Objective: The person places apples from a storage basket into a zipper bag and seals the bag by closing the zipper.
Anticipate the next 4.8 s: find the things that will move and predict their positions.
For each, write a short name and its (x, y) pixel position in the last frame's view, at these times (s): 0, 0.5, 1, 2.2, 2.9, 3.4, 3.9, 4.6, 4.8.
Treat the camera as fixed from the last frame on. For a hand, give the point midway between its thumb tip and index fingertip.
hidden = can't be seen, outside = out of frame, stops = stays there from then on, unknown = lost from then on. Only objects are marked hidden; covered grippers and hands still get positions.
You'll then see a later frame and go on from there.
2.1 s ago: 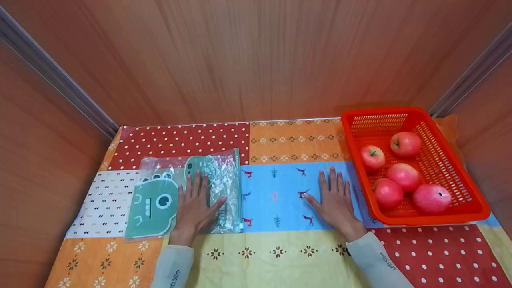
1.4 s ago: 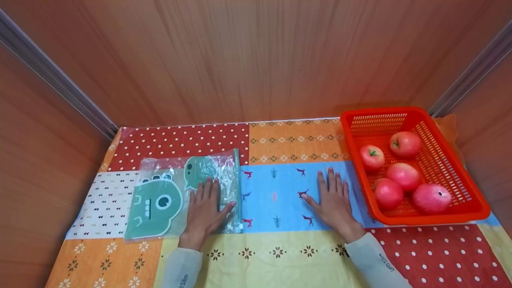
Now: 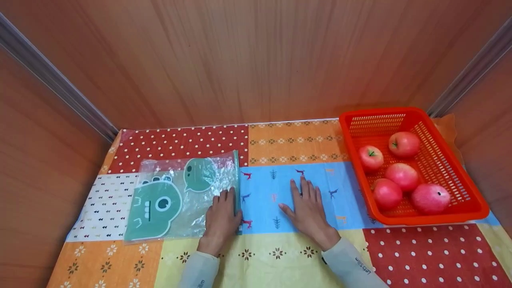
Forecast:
clear zipper bag with green dinosaur print: (185, 196) (185, 196) (188, 195) (208, 195) (218, 195) (222, 195) (222, 196) (227, 194) (228, 193)
left hand: (234, 200) (234, 197) (235, 198) (253, 204) (262, 205) (267, 206) (266, 200) (263, 193) (262, 192)
right hand: (283, 193) (272, 195) (262, 198) (261, 198) (268, 195) (272, 196) (273, 197) (279, 195) (280, 195)

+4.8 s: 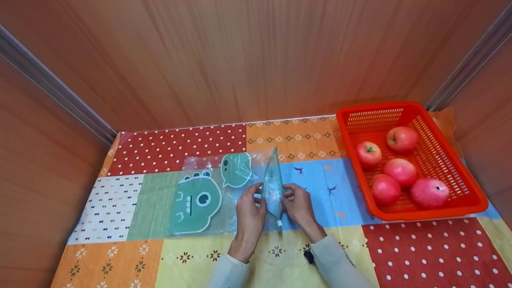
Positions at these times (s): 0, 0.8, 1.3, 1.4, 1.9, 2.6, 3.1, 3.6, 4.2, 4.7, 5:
right hand: (278, 193) (281, 192) (290, 187) (292, 187) (303, 185) (322, 180) (338, 177) (356, 175) (373, 177) (379, 180) (379, 182)

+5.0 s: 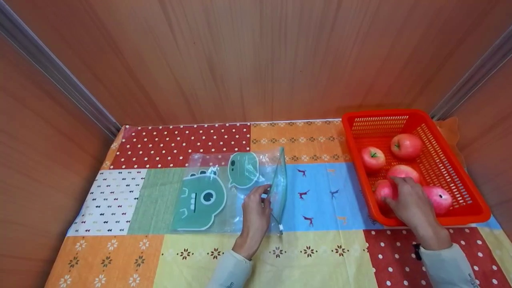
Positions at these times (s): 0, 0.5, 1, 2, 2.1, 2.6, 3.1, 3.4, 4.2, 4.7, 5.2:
red apple: (388, 194) (388, 195) (388, 195) (388, 197) (388, 197) (388, 198) (387, 191) (386, 187) (381, 178) (365, 175) (343, 179)
right hand: (382, 188) (382, 196) (381, 199) (382, 201) (382, 201) (379, 201) (380, 193) (380, 189) (377, 178) (361, 176) (337, 180)

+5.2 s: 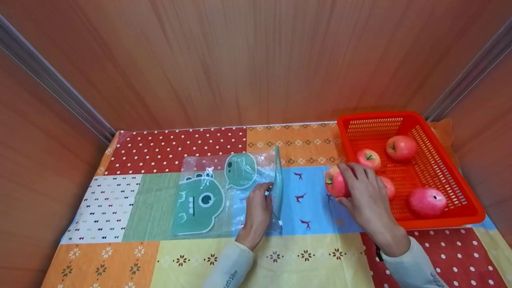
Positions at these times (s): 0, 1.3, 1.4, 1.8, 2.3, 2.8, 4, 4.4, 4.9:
red apple: (339, 182) (298, 191) (297, 192) (292, 193) (290, 193) (288, 192) (280, 192) (277, 191) (273, 189)
right hand: (333, 183) (292, 193) (291, 193) (287, 194) (285, 194) (283, 193) (276, 192) (272, 191) (272, 189)

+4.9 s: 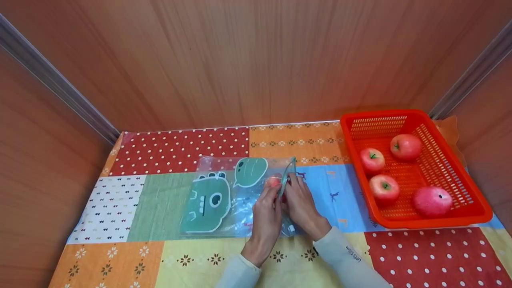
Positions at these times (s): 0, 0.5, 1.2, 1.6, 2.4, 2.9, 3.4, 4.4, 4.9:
red apple: (276, 189) (273, 186) (269, 179) (262, 175) stops
right hand: (275, 189) (274, 185) (278, 181) (278, 186) (299, 189) (321, 183) (356, 177) (378, 187) (378, 190)

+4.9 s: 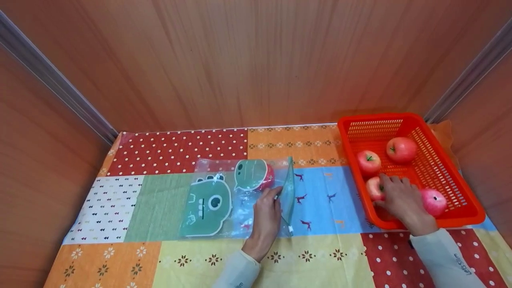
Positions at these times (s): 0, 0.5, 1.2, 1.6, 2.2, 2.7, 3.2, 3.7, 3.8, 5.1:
red apple with pale yellow patch: (380, 189) (381, 189) (381, 181) (379, 177) (362, 174) (336, 181) (317, 186) (305, 188) (304, 188) (290, 189)
right hand: (375, 192) (375, 193) (378, 183) (376, 178) (360, 176) (331, 182) (312, 188) (300, 189) (299, 189) (283, 188)

